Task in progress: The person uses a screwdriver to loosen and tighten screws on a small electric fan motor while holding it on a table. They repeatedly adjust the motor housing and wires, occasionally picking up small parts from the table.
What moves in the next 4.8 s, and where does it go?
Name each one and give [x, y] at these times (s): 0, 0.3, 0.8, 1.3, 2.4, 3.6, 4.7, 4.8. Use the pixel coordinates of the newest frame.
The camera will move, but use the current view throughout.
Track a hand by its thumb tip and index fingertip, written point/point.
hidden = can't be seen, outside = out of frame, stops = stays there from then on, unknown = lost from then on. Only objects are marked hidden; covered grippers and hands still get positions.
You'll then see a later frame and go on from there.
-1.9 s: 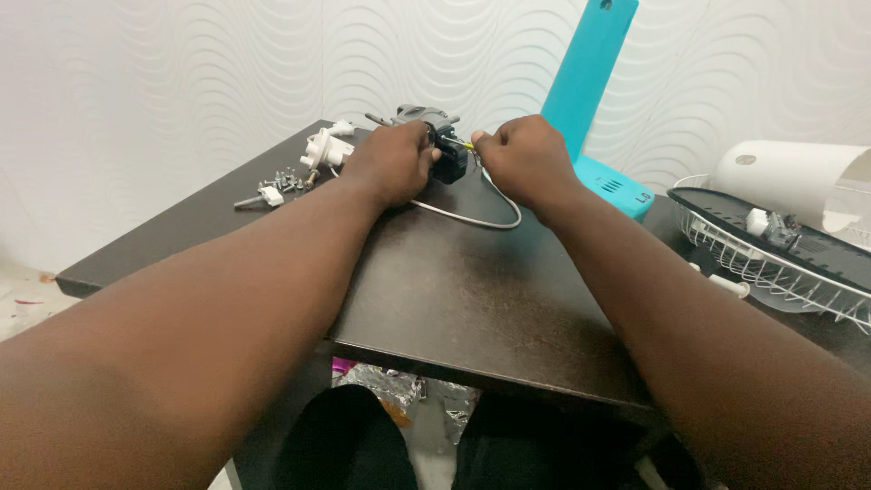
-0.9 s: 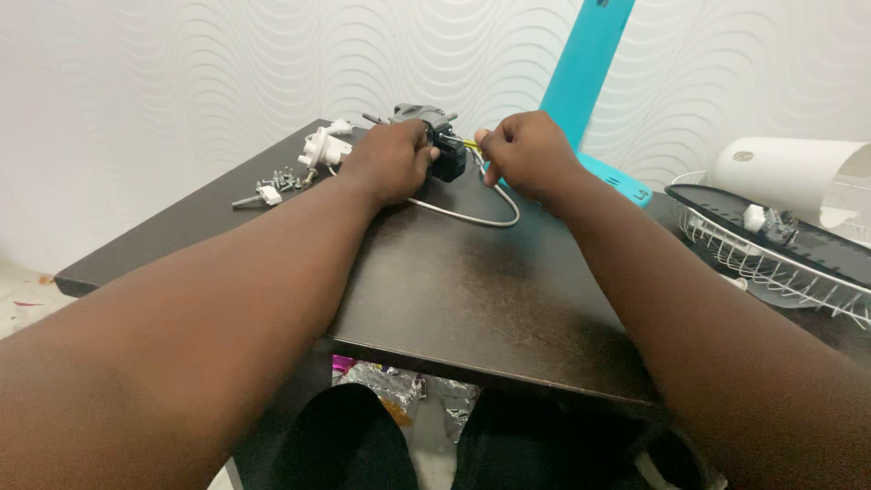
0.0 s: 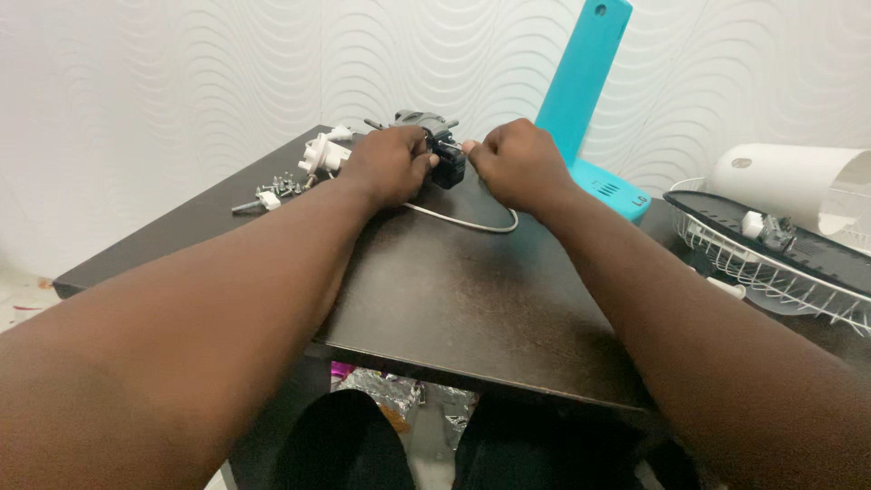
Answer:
yellow-handled screwdriver: [463, 148] [479, 162] [463, 149] [462, 149] [460, 151] [478, 147] stops
right hand: [467, 148]/[491, 173] [485, 146]/[476, 174] [468, 149]/[489, 177] [460, 149]/[476, 168] [459, 145]/[466, 176] [481, 158]/[485, 147] stops

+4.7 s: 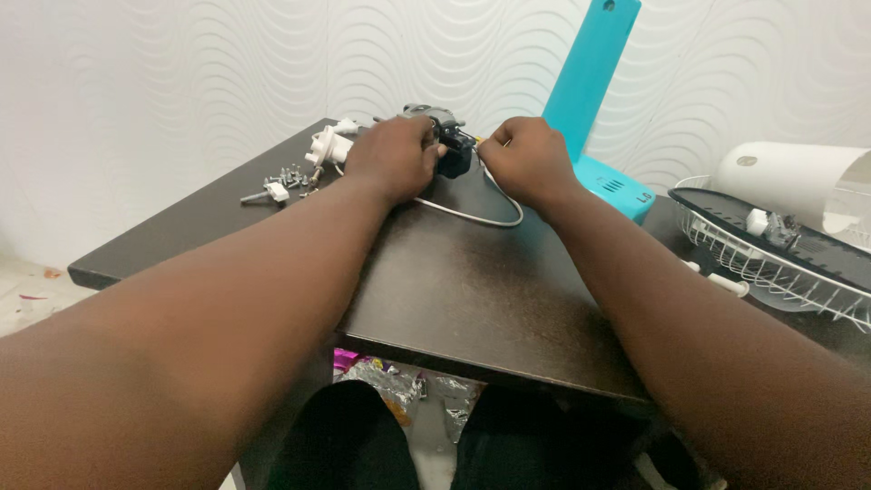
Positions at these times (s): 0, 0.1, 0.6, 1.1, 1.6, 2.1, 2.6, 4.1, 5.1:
small metal fan motor with black bracket: [435, 136] [436, 137] [434, 139] [435, 139] [434, 140] [434, 136] [430, 131] [438, 105] [436, 107]
yellow-handled screwdriver: [480, 142] [482, 141] [480, 145] [474, 149] [467, 136] [459, 121] [487, 115] [518, 88] [508, 107]
left hand: [440, 153]/[424, 147] [440, 156]/[421, 145] [436, 160]/[417, 152] [438, 161]/[420, 151] [427, 137]/[424, 125] [430, 126]/[421, 118] [421, 115]/[411, 109] [449, 133]/[408, 74] [442, 130]/[416, 64]
right hand: [483, 147]/[493, 156] [487, 148]/[493, 151] [473, 148]/[486, 142] [475, 146]/[476, 158] [461, 145]/[489, 173] [461, 127]/[477, 143] [457, 138]/[476, 116] [521, 91]/[513, 103] [507, 114]/[508, 104]

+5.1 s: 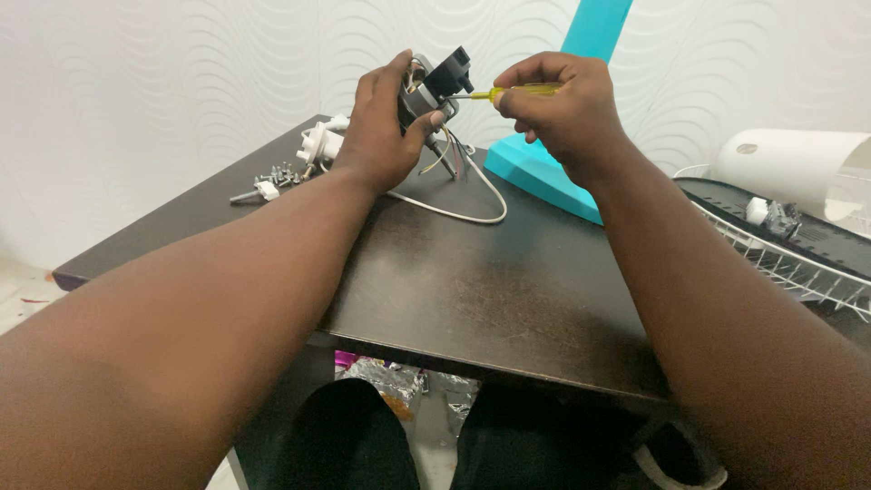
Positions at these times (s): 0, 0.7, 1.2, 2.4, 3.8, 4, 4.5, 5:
small metal fan motor with black bracket: [427, 95] [435, 92] [440, 96] [439, 124] [434, 137] stops
yellow-handled screwdriver: [501, 93] [500, 103] [494, 110] [515, 106] [519, 110] [520, 109] [519, 108] [523, 139]
left hand: [434, 119]/[404, 51] [434, 125]/[421, 42] [437, 129]/[430, 46] [432, 168]/[422, 75] [440, 148]/[397, 75] [431, 125]/[395, 78] [435, 135]/[411, 98] [430, 124]/[416, 98]
right hand: [500, 100]/[500, 89] [500, 115]/[506, 98] [496, 94]/[510, 121] [474, 137]/[507, 140] [482, 146]/[508, 143] [482, 150]/[503, 143] [498, 119]/[505, 147] [511, 124]/[506, 160]

